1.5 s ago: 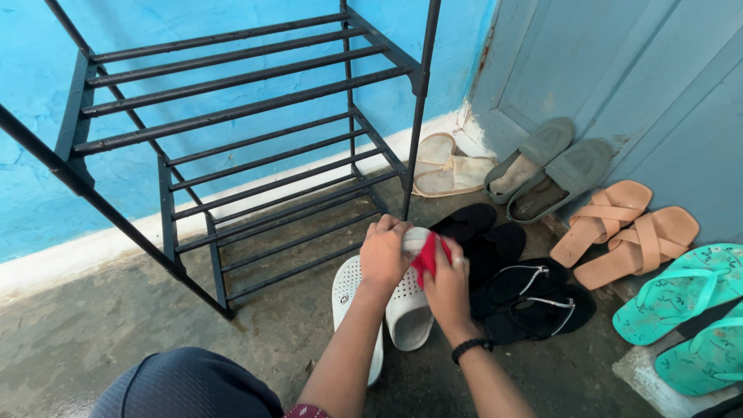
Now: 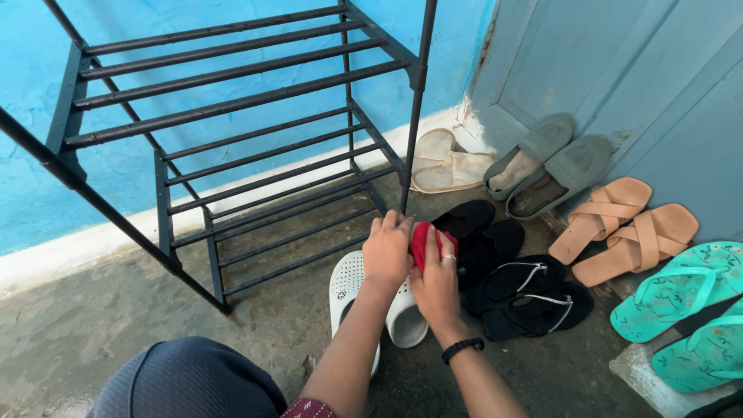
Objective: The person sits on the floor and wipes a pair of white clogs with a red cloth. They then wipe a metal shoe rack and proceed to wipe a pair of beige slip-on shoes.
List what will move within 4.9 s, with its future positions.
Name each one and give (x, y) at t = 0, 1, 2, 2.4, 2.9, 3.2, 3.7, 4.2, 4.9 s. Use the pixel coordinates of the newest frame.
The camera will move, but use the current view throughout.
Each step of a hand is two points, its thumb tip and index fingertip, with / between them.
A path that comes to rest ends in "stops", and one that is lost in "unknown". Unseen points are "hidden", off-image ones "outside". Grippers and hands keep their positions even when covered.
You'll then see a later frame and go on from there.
red cloth: (427, 245) (425, 252) (433, 257) (436, 285) (436, 284) (420, 245) (402, 278) (443, 261) (448, 263)
left hand: (403, 253)/(412, 220) (407, 251)/(417, 221) (401, 256)/(413, 226) (396, 253)/(412, 224) (401, 254)/(413, 227) (404, 251)/(411, 227) (394, 248)/(386, 234) (425, 267)/(425, 237) (425, 260)/(431, 231)
right hand: (414, 268)/(432, 230) (414, 267)/(439, 236) (436, 269)/(446, 238) (436, 284)/(442, 264) (443, 284)/(445, 266) (419, 258)/(428, 226) (404, 290)/(408, 267) (452, 263)/(464, 245) (453, 266)/(465, 252)

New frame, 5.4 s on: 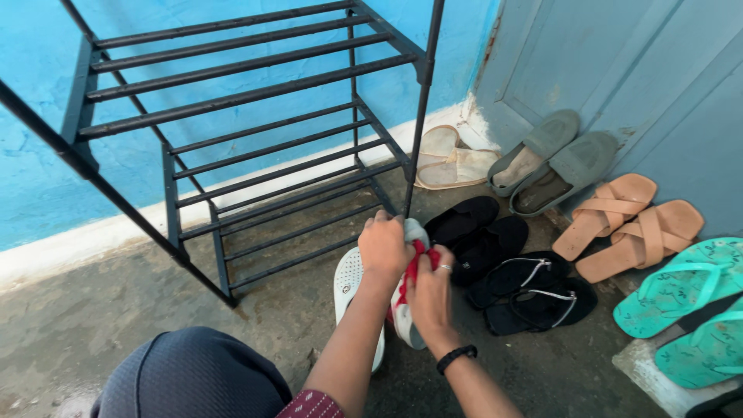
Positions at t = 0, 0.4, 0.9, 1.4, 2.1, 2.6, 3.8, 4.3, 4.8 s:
white perforated clog: (409, 284) (434, 295) (423, 291) (422, 288) (412, 287) (433, 292) (426, 294) stops
red cloth: (417, 265) (460, 271) (433, 270) (429, 266) (418, 263) (465, 266) (439, 251) (442, 251) (451, 260)
left hand: (408, 247)/(401, 229) (440, 259)/(445, 233) (417, 248)/(430, 222) (417, 242)/(422, 226) (404, 245)/(405, 224) (433, 259)/(443, 230) (425, 256)/(434, 227) (418, 255)/(432, 226) (418, 256)/(426, 226)
right hand: (413, 277)/(423, 254) (464, 270)/(478, 252) (439, 271)/(452, 255) (431, 275)/(443, 258) (417, 274)/(429, 253) (468, 263)/(479, 250) (439, 272)/(444, 236) (454, 257)/(452, 227) (457, 257)/(461, 240)

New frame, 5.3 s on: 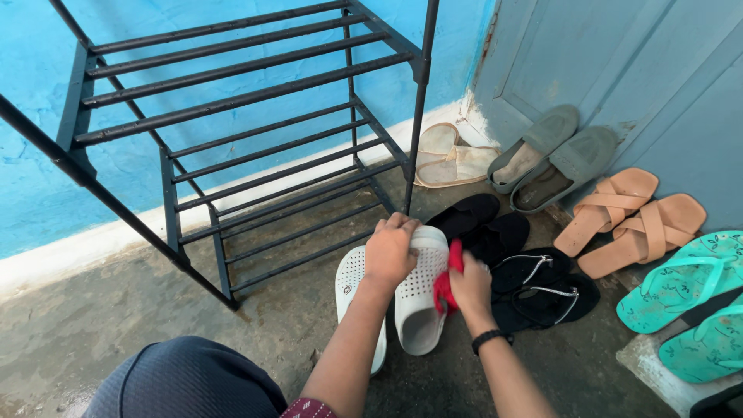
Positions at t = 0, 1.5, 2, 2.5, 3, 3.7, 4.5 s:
red cloth: (448, 279) (433, 285) (423, 274) (440, 274) (430, 274) (410, 294) (414, 295)
left hand: (412, 255)/(418, 225) (421, 255)/(407, 227) (420, 250)/(410, 227) (431, 253)/(420, 228) (421, 255)/(410, 226) stops
right hand: (453, 267)/(460, 256) (435, 278)/(431, 262) (420, 268)/(429, 249) (438, 268)/(443, 251) (429, 271)/(433, 255) (409, 307)/(401, 282) (400, 311)/(379, 293)

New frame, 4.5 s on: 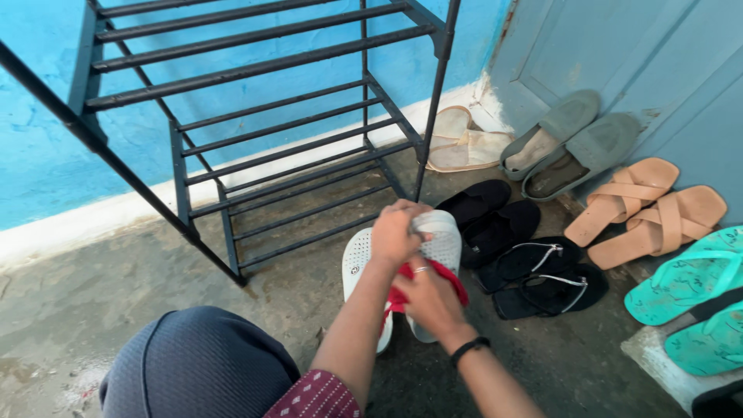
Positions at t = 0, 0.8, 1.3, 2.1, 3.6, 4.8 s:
red cloth: (420, 280) (456, 263) (448, 257) (433, 250) (444, 259) (443, 246)
left hand: (429, 239)/(429, 210) (427, 243)/(431, 213) (422, 239)/(423, 209) (414, 241)/(419, 209) (426, 242)/(428, 211) (422, 242)/(426, 211)
right hand: (405, 296)/(385, 277) (459, 262)/(470, 242) (448, 267)/(459, 246) (438, 260)/(439, 236) (452, 263)/(461, 244) (442, 252)/(455, 219)

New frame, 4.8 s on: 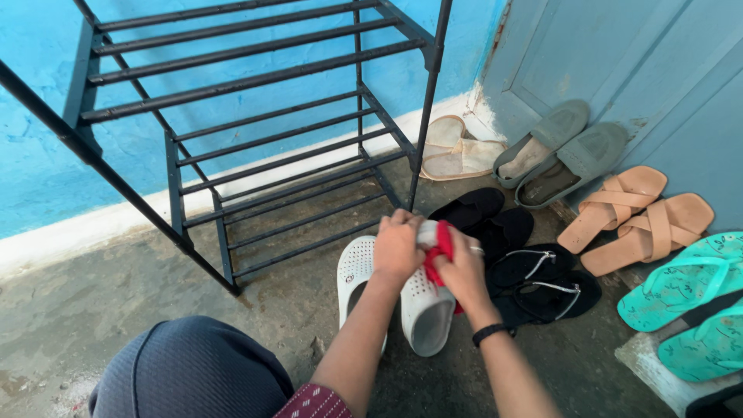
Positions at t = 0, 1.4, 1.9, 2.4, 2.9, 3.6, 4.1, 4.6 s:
red cloth: (440, 253) (449, 258) (456, 274) (457, 269) (458, 279) (459, 287) (456, 293) (450, 277)
right hand: (439, 259)/(452, 226) (449, 266)/(458, 240) (458, 266)/(465, 254) (457, 265)/(465, 255) (458, 272)/(462, 271) (461, 279)/(458, 281) (459, 288)/(458, 292) (454, 272)/(457, 269)

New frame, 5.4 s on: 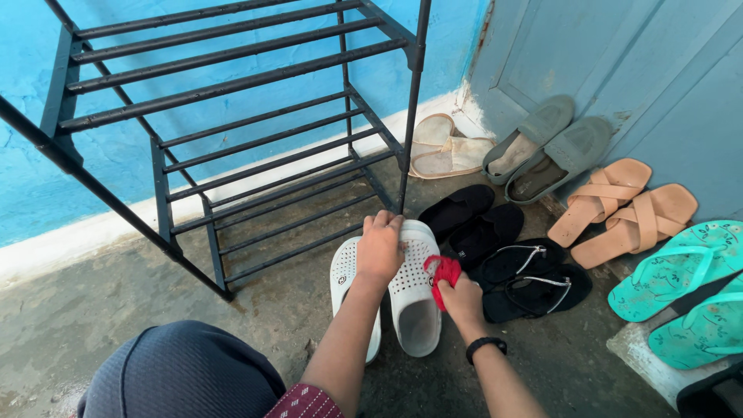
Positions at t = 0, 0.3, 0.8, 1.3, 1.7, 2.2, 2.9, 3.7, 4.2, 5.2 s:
red cloth: (445, 276) (417, 235) (431, 250) (424, 251) (429, 265) (404, 296) (407, 326) (426, 273) (444, 242) (439, 248)
left hand: (400, 247)/(403, 218) (400, 245)/(402, 225) (409, 249)/(405, 219) (409, 251)/(397, 230) (409, 248)/(391, 232) (388, 243)/(365, 236) (383, 245)/(362, 237) (412, 251)/(392, 230) (427, 250)/(422, 224) (419, 247)/(421, 219)
right hand: (440, 278)/(452, 272) (411, 249)/(422, 217) (431, 256)/(442, 233) (423, 257)/(430, 234) (425, 267)/(432, 255) (401, 316)/(407, 284) (416, 336)/(408, 312) (426, 279)/(433, 255) (445, 257)/(450, 228) (437, 257)/(448, 231)

